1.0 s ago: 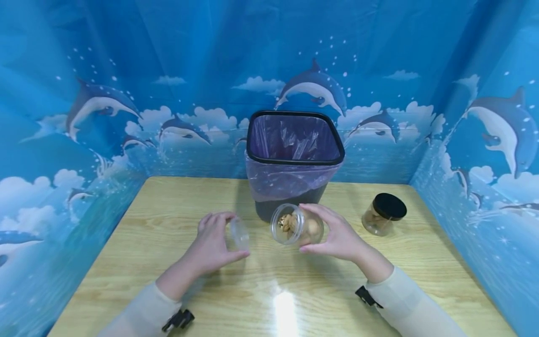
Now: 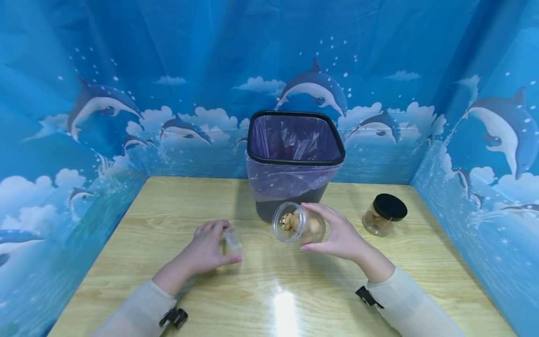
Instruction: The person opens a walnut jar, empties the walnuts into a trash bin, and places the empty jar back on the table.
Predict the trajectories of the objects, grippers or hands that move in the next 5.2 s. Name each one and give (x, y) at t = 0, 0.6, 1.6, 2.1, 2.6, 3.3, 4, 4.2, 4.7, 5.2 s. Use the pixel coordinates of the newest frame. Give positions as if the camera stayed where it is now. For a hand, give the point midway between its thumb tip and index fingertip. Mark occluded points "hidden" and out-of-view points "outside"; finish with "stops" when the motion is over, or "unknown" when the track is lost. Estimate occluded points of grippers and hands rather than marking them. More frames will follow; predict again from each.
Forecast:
clear plastic lid: (232, 243) (230, 249) (227, 251) stops
left hand: (234, 241) (232, 246) (225, 248) unknown

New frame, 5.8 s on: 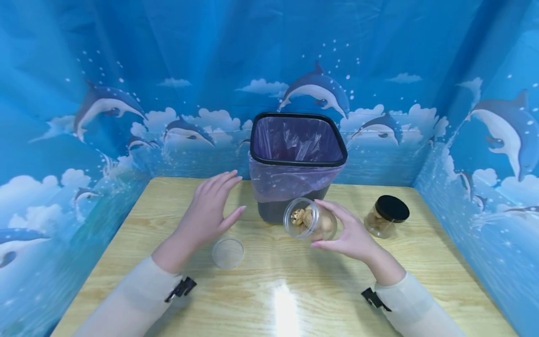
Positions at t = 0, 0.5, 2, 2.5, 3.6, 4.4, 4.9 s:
clear plastic jar: (310, 220) (310, 220) (309, 220) (317, 212) (354, 180) (363, 151) (362, 143)
walnuts: (309, 219) (310, 219) (308, 219) (315, 211) (354, 179) (362, 152) (363, 145)
left hand: (242, 193) (251, 179) (267, 160) stops
right hand: (313, 223) (313, 223) (312, 223) (320, 215) (361, 185) (367, 155) (365, 145)

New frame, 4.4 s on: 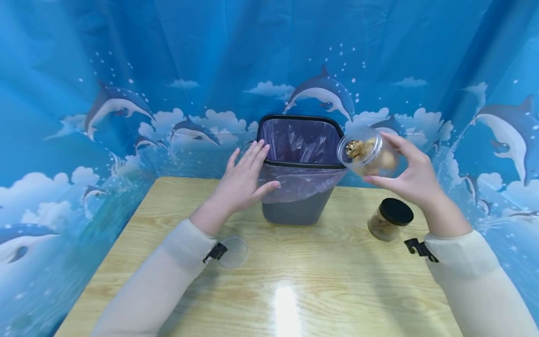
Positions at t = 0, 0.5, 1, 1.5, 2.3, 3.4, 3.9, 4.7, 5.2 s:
clear plastic jar: (369, 154) (368, 145) (368, 138) (366, 136) (362, 135) (360, 134) stops
walnuts: (368, 154) (368, 147) (370, 140) (367, 139) (361, 140) (357, 138) (357, 136) (355, 139) (354, 141)
right hand: (373, 157) (371, 147) (370, 140) (365, 139) (361, 138) (359, 138) stops

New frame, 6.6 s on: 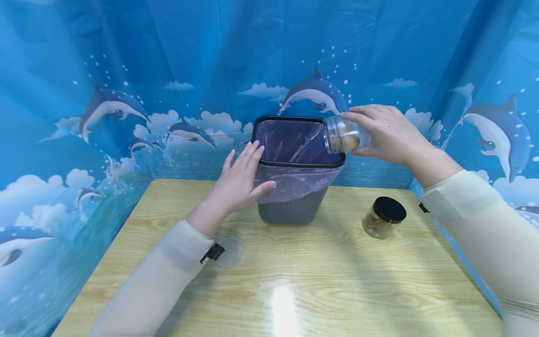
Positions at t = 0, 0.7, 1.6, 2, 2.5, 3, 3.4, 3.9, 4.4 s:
clear plastic jar: (347, 134) (343, 134) (339, 130) (336, 121) (337, 135) (335, 125) (336, 135) stops
right hand: (347, 136) (343, 138) (341, 133) (341, 125) stops

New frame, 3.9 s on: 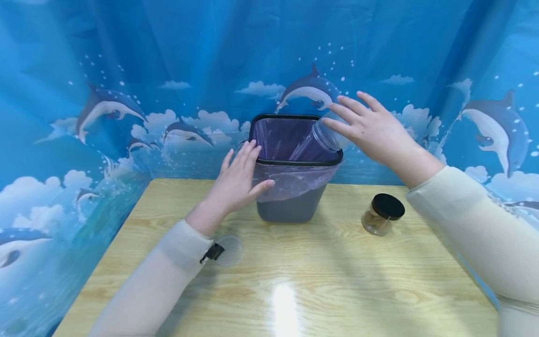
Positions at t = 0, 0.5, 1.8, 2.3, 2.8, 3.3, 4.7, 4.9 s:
clear plastic jar: (332, 131) (333, 131) (333, 131) (337, 133) (344, 132) (354, 143) (349, 188) (344, 194)
right hand: (341, 126) (340, 125) (341, 129) (343, 130) (350, 133) (357, 147) (354, 192) (349, 197)

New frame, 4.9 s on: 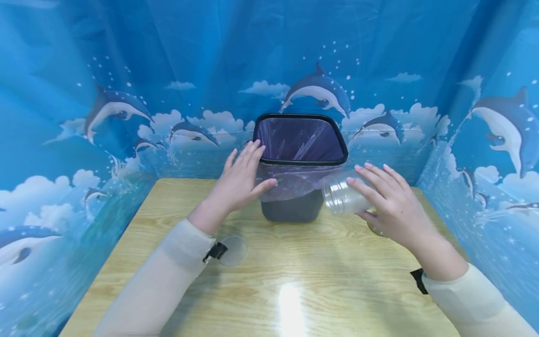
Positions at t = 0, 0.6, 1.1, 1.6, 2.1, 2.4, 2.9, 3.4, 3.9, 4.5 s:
clear plastic jar: (349, 194) (334, 212) (326, 223) (324, 230) (325, 231) stops
right hand: (353, 198) (337, 213) (330, 226) (326, 232) (328, 233) (329, 234) stops

